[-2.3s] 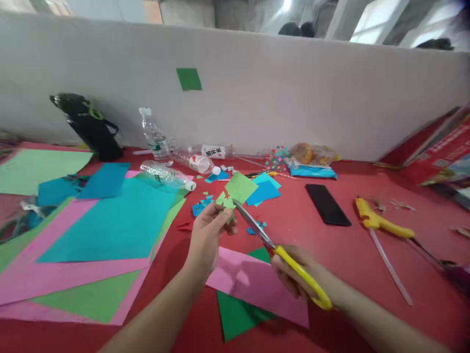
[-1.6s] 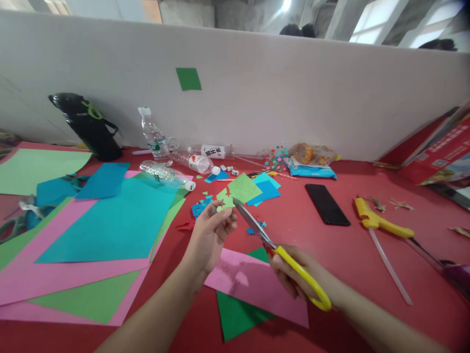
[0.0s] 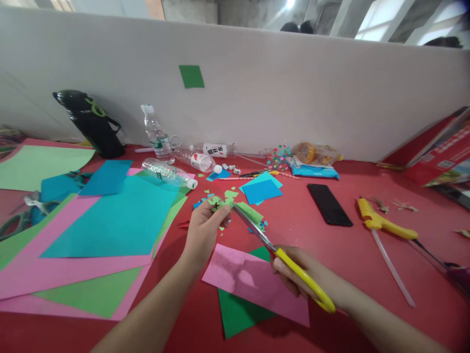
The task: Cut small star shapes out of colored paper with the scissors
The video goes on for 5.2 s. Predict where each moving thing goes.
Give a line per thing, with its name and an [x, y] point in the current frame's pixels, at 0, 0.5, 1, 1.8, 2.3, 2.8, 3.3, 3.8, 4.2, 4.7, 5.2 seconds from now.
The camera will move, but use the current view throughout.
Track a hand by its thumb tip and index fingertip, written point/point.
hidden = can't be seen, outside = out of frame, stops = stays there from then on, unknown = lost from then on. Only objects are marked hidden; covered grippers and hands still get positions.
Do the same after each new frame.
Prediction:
small light green paper with star cutouts: [237, 206] [238, 206] [240, 204] [233, 202] [233, 202] [233, 201] [233, 201] [234, 202] [241, 206] [245, 198] [245, 196]
left hand: [230, 205]/[228, 215] [231, 207]/[228, 215] [235, 206]/[233, 214] [229, 204]/[226, 215] [231, 206]/[227, 216] [230, 206]/[227, 216] [231, 206]/[226, 216] [230, 207]/[226, 217] [229, 206]/[227, 211] [235, 207]/[233, 206] [237, 208]/[232, 209]

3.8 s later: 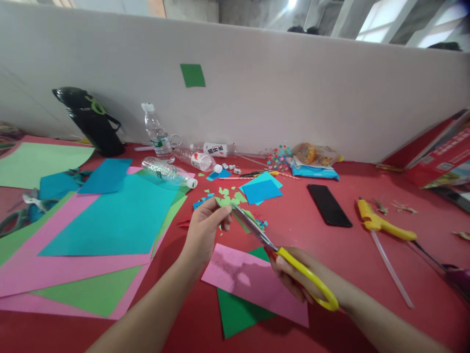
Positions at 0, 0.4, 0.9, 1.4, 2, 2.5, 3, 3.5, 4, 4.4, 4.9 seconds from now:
small light green paper with star cutouts: [234, 202] [241, 206] [245, 197] [245, 196] [245, 198] [244, 202] [241, 200] [231, 197] [229, 195] [228, 195] [231, 198]
left hand: [230, 206]/[226, 217] [229, 205]/[227, 210] [236, 207]/[233, 206] [237, 208]/[232, 209] [238, 208]/[234, 208] [232, 206]/[230, 206] [231, 206]/[226, 211] [226, 201]/[223, 206] [230, 202]/[226, 206] [226, 201]/[227, 210] [229, 204]/[230, 213]
right hand: [272, 257]/[280, 277] [274, 257]/[280, 277] [270, 255]/[273, 275] [272, 255]/[277, 279] [274, 255]/[280, 279] [274, 254]/[286, 283] [273, 258]/[282, 283] [267, 256]/[276, 276] [264, 258]/[274, 274] [265, 262]/[280, 276] [267, 268]/[281, 278]

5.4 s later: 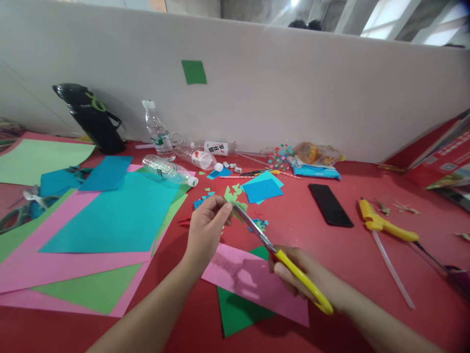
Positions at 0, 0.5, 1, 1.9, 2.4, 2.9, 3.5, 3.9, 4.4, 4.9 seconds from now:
right hand: [269, 266]/[278, 276] [271, 262]/[281, 276] [272, 260]/[277, 275] [271, 260]/[281, 277] [270, 258]/[285, 276] [269, 256]/[288, 274] [272, 259]/[281, 281] [272, 259]/[276, 278] [270, 259]/[277, 277] [269, 259]/[277, 274]

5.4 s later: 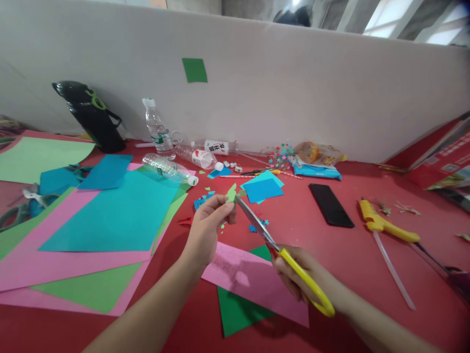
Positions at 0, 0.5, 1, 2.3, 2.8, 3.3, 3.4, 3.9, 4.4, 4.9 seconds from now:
right hand: [273, 257]/[277, 275] [267, 263]/[283, 277] [268, 263]/[281, 276] [271, 261]/[285, 277] [272, 263]/[283, 277] [272, 257]/[287, 274] [271, 257]/[286, 275] [268, 260]/[287, 276] [272, 261]/[277, 278] [272, 261]/[275, 277]

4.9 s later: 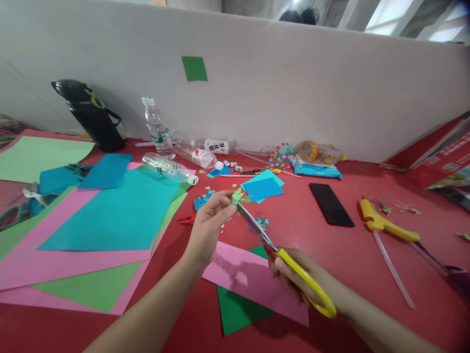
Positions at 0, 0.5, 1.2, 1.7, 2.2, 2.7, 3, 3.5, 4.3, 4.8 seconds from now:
yellow-handled scissors: [283, 254] [283, 254] [282, 239] [275, 219] [299, 209] [288, 221] [286, 224] [289, 224] [293, 223] [296, 223]
small light green paper with star cutouts: [239, 199] [238, 202] [232, 216] [253, 239] [275, 223] [263, 239] [262, 243] [266, 232] stops
left hand: [235, 205]/[231, 214] [235, 205]/[232, 211] [234, 204]/[230, 208] [260, 223]/[254, 228] [247, 226]/[253, 229] [266, 241]/[264, 230] [266, 233]/[264, 237] [258, 236]/[262, 236] [267, 232]/[260, 207] [269, 240]/[260, 244]
right hand: [271, 260]/[275, 276] [270, 264]/[276, 275] [273, 241]/[274, 256] [262, 232]/[270, 239] [282, 218]/[291, 225] [274, 233]/[277, 237] [273, 236]/[277, 240] [275, 235]/[279, 235] [274, 232]/[278, 237] [275, 234]/[281, 243]

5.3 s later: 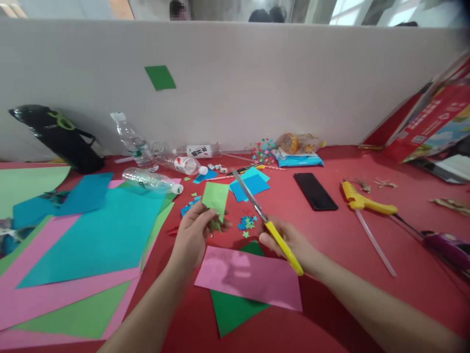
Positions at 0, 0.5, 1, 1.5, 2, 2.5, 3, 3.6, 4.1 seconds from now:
yellow-handled scissors: [268, 225] [265, 243] [265, 242] [266, 241] [265, 241] [266, 241] [266, 240] [267, 241] [265, 244]
left hand: [217, 209]/[218, 210] [206, 211]/[207, 209] [208, 212]/[209, 211] [210, 205]/[202, 214] [208, 207]/[198, 213] [208, 206]/[201, 210] [206, 208]/[210, 198] [206, 212]/[213, 199] [202, 216]/[211, 204]
right hand: [253, 239]/[268, 239] [251, 258]/[271, 259] [249, 253]/[265, 261] [250, 250]/[268, 258] [250, 251]/[270, 258] [249, 251]/[270, 258] [249, 249]/[270, 257] [250, 253]/[268, 260] [250, 255]/[271, 260]

